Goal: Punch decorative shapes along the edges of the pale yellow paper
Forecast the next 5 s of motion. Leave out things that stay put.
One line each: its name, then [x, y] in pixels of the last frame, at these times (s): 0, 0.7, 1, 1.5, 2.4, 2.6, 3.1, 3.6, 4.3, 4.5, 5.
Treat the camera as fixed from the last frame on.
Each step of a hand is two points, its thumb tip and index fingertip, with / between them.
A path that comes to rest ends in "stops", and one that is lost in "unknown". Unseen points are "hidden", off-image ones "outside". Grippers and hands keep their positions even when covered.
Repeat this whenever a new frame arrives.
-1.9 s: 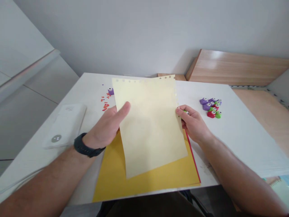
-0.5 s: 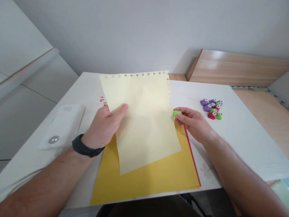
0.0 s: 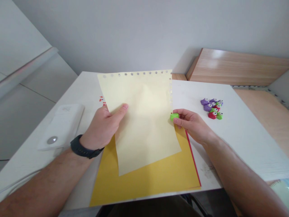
green frog-shaped craft punch: [174, 117] [173, 118] [173, 118] [173, 118] [173, 119] [173, 119] [174, 118] [173, 117] [177, 112] [178, 111] [177, 114]
right hand: [174, 120]/[172, 113] [171, 123]/[172, 116] [171, 123]/[172, 116] [171, 122]/[171, 116] [169, 122]/[171, 117] [169, 122]/[170, 117] [169, 121]/[171, 117] [168, 121]/[171, 116] [174, 115]/[175, 111] [176, 113]/[176, 110] [174, 115]/[174, 112]

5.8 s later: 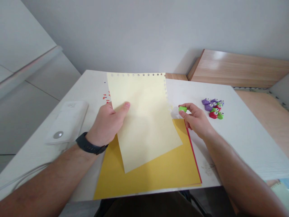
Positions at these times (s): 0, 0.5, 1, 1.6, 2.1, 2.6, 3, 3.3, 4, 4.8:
pale yellow paper sheet: [144, 118] [143, 117] [144, 119] [143, 121] [156, 138] [162, 161] [157, 168] [158, 168] [157, 167] [157, 165]
green frog-shaped craft punch: [182, 110] [184, 108] [181, 107] [177, 107] [171, 102] [165, 98] [166, 93] [168, 98] [159, 99] [171, 92]
left hand: [130, 103]/[131, 99] [130, 103]/[131, 98] [131, 104]/[133, 102] [132, 104]/[134, 103] [145, 120]/[151, 113] [151, 139]/[163, 125] [151, 143]/[163, 133] [152, 143]/[161, 135] [152, 142]/[161, 134] [152, 141]/[161, 132]
right hand: [178, 112]/[180, 109] [182, 108]/[183, 106] [181, 105]/[182, 105] [179, 103]/[180, 104] [171, 105]/[170, 100] [168, 96]/[167, 97] [170, 91]/[169, 93] [171, 95]/[171, 98] [161, 98]/[162, 98] [171, 92]/[173, 91]

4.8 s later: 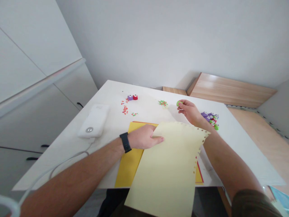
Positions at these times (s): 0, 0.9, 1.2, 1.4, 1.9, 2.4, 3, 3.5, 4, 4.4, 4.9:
pale yellow paper sheet: [168, 161] [168, 161] [168, 160] [168, 159] [169, 151] [171, 150] [170, 147] [169, 142] [167, 136] [167, 134] [165, 131]
green frog-shaped craft punch: [179, 104] [200, 116] stops
red frog-shaped craft punch: [135, 97] [135, 97] [135, 97] [135, 97] [135, 97] [135, 98] [150, 86] [191, 109] [192, 114] [191, 116] [190, 117]
left hand: [164, 140]/[170, 135] [164, 139]/[169, 134] [164, 139]/[169, 134] [165, 137]/[171, 132] [162, 133]/[164, 134] [160, 131]/[158, 133] [159, 129]/[162, 129] [160, 125]/[163, 123] [159, 121]/[159, 115] [161, 119]/[158, 114] [159, 118]/[157, 114]
right hand: [178, 104]/[179, 103] [200, 118]/[198, 113] [202, 116]/[200, 112] [199, 112]/[199, 109] [167, 98]/[167, 94] [134, 102]/[134, 95] [152, 87]/[153, 84] [190, 110]/[192, 106] [190, 114]/[189, 111] [189, 115]/[187, 113] [188, 116]/[187, 114]

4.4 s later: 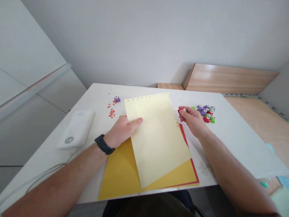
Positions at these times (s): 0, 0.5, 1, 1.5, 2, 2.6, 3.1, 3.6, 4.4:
pale yellow paper sheet: [155, 134] [154, 132] [153, 128] [152, 127] [152, 126] stops
red frog-shaped craft punch: [182, 112] [180, 113] [179, 115] [179, 115] [179, 116] stops
left hand: [146, 119]/[147, 114] [145, 118]/[145, 113] [142, 115]/[143, 110] [143, 115]/[142, 106] [142, 114]/[141, 105] [140, 114]/[142, 108] [141, 113]/[142, 107] [140, 114]/[140, 106] [140, 115]/[141, 109]
right hand: [180, 110]/[179, 108] [179, 112]/[179, 110] [180, 113]/[178, 111] [178, 114]/[179, 113] [177, 114]/[178, 113] [175, 117]/[175, 116] [175, 122]/[174, 116] stops

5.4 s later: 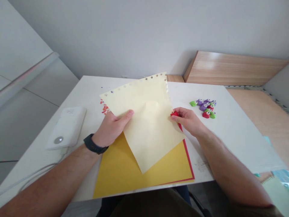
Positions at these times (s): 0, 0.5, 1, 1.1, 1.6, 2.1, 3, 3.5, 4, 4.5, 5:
left hand: [134, 113]/[135, 109] [135, 114]/[135, 105] [134, 112]/[135, 104] [133, 111]/[134, 103] [134, 111]/[133, 102] [133, 112]/[134, 106] [133, 113]/[133, 112] [133, 112]/[134, 110] [133, 112]/[132, 103] [133, 112]/[133, 105] [134, 113]/[134, 110]
right hand: [170, 118]/[172, 115] [170, 117]/[171, 115] [171, 116]/[172, 114] [172, 115]/[172, 112] [173, 114]/[171, 113] [174, 112]/[172, 114] [173, 114]/[171, 117] [173, 115]/[171, 118] [173, 116]/[171, 118] [173, 114]/[170, 116] [173, 114]/[171, 116]

